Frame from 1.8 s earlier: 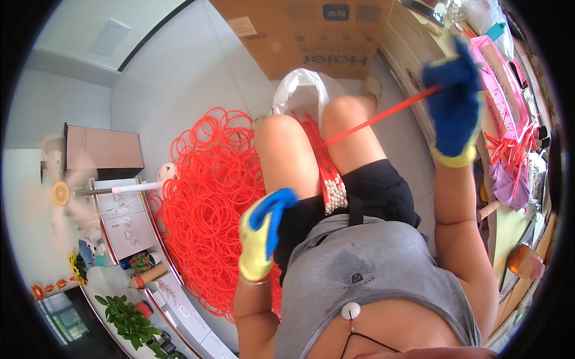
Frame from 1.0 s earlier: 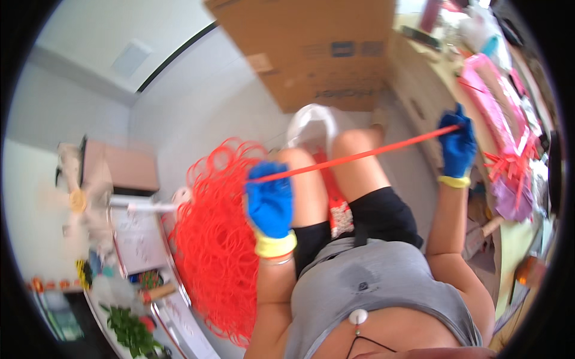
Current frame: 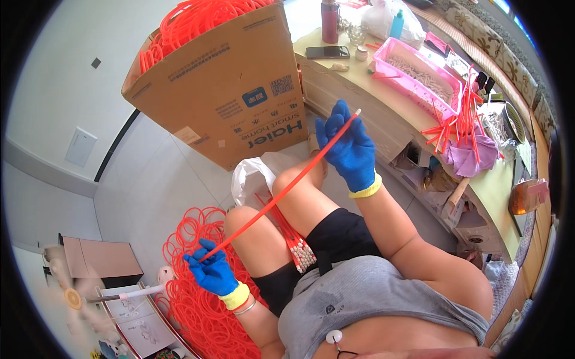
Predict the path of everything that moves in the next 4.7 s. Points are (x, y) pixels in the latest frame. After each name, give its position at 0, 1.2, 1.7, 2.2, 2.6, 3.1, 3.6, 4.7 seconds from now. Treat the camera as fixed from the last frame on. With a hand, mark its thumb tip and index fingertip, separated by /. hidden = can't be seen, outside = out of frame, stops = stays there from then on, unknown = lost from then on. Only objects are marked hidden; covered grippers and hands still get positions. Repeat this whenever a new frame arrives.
red plastic tube: (282, 193) (282, 255) (287, 253) (291, 259) (286, 262) (215, 308) hidden hidden
left hand: (192, 263)/(185, 259) (293, 298)/(289, 285) (297, 294)/(296, 283) (294, 298)/(294, 285) (294, 299)/(291, 286) (220, 324)/(213, 318) (254, 282)/(248, 271) (201, 257)/(200, 244)
right hand: (360, 118)/(342, 103) (328, 283)/(313, 276) (326, 282)/(302, 275) (324, 284)/(307, 280) (322, 286)/(300, 283) (303, 237)/(291, 239) (287, 225)/(281, 224) (390, 113)/(380, 102)

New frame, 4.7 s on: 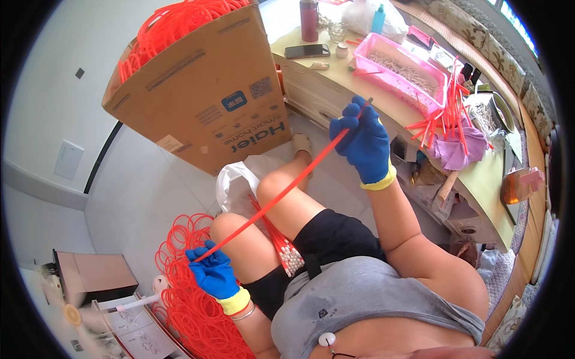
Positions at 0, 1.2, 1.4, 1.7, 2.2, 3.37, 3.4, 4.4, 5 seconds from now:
red plastic tube: (286, 191) (271, 253) (270, 253) (273, 251) (278, 256) (226, 278) (214, 283) hidden hidden
red plastic tube: hidden hidden hidden hidden hidden hidden hidden (311, 152) (290, 201)
left hand: (190, 266)/(188, 253) (286, 302)/(282, 289) (287, 300)/(284, 288) (289, 294)/(286, 287) (286, 290)/(281, 271) (216, 315)/(211, 304) (207, 318)/(203, 310) (250, 267)/(258, 241) (211, 262)/(202, 242)
right hand: (372, 112)/(361, 101) (311, 286)/(295, 280) (312, 286)/(295, 279) (311, 284)/(297, 278) (334, 272)/(321, 277) (290, 239)/(267, 230) (294, 239)/(272, 232) (413, 72)/(389, 59) (403, 117)/(396, 107)

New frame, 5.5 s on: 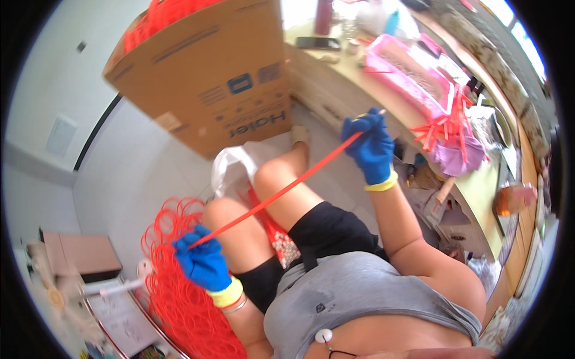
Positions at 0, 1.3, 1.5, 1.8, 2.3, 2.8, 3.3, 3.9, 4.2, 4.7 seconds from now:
red plastic tube: (287, 188) (277, 247) (277, 247) (279, 246) (280, 247) (193, 298) hidden hidden hidden hidden
red plastic tube: hidden hidden hidden hidden hidden hidden (297, 159) (293, 196) (272, 231) (274, 253)
left hand: (179, 252)/(178, 243) (285, 290)/(287, 277) (292, 289)/(290, 278) (282, 286)/(281, 267) (291, 289)/(291, 276) (195, 320)/(188, 315) (238, 276)/(239, 265) (207, 241)/(211, 223) (166, 272)/(183, 280) (279, 293)/(275, 287)
right hand: (385, 117)/(377, 111) (308, 279)/(298, 268) (314, 280)/(293, 274) (318, 273)/(303, 262) (315, 281)/(297, 272) (287, 229)/(268, 227) (348, 108)/(327, 85) (403, 114)/(398, 103) (378, 114)/(377, 115) (316, 274)/(298, 268)

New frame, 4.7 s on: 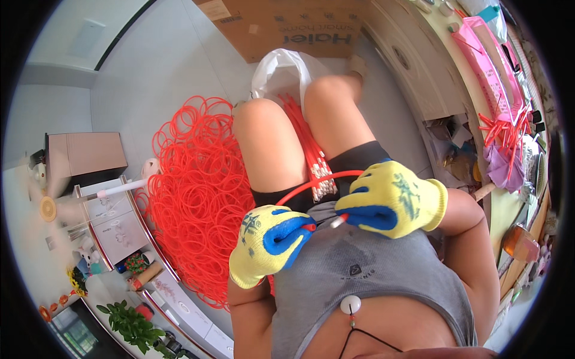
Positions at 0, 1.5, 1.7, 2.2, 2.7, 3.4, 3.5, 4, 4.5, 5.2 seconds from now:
red plastic tube: (320, 180) (320, 177) (300, 173) hidden hidden hidden hidden hidden hidden hidden
red plastic tube: hidden hidden hidden hidden (401, 80) (327, 139) (317, 173) (323, 182) (320, 180) (313, 178)
left hand: (308, 232)/(308, 223) (321, 233)/(325, 217) (289, 230)/(289, 209) (213, 233)/(206, 223) (281, 166)/(302, 146) (173, 169)/(183, 177) (156, 197)/(181, 210) (313, 237)/(313, 224) (315, 234)/(320, 219) (309, 229)/(312, 217)
right hand: (360, 222)/(345, 209) (350, 230)/(331, 217) (345, 211)/(315, 188) (323, 149)/(309, 142) unknown

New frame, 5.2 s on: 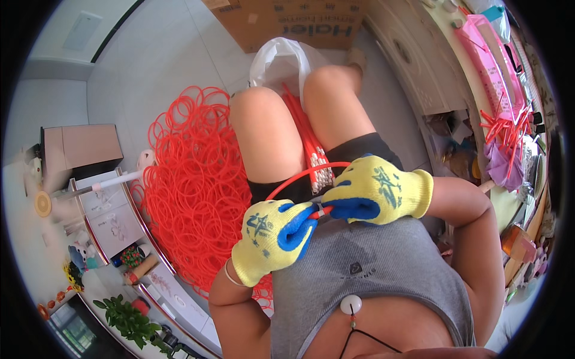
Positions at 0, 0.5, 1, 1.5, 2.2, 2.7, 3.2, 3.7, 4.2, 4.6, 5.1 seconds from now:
red plastic tube: (311, 170) (306, 173) (191, 212) hidden hidden hidden hidden hidden hidden hidden hidden
red plastic tube: hidden hidden hidden (423, 81) (377, 108) (330, 158) (315, 174) (313, 171) (309, 168) (307, 172) (241, 187)
left hand: (307, 223)/(310, 210) (308, 229)/(312, 215) (186, 235)/(178, 225) (280, 181)/(295, 161) (264, 138)/(282, 117) (165, 177)/(189, 190) (300, 231)/(299, 220) (306, 233)/(307, 219) (310, 222)/(309, 210) (311, 230)/(314, 217) (224, 234)/(217, 221)
right hand: (347, 219)/(326, 205) (340, 228)/(320, 215) (324, 154)/(306, 149) unknown

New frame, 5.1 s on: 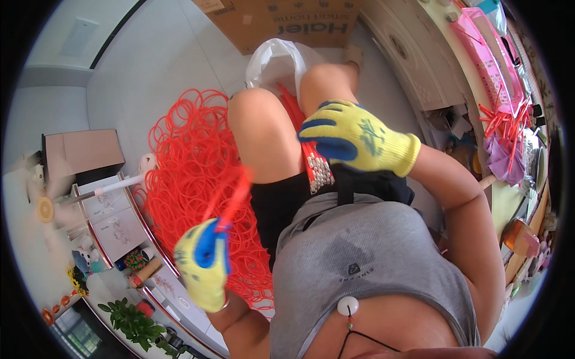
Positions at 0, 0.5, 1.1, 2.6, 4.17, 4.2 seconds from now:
red plastic tube: hidden hidden (403, 99) (307, 169) (218, 187) (203, 196)
left hand: (223, 237)/(216, 226) (215, 223)/(207, 213) (276, 153)/(300, 132) (307, 224)/(306, 217) (207, 237)/(200, 228) (197, 240)/(189, 231)

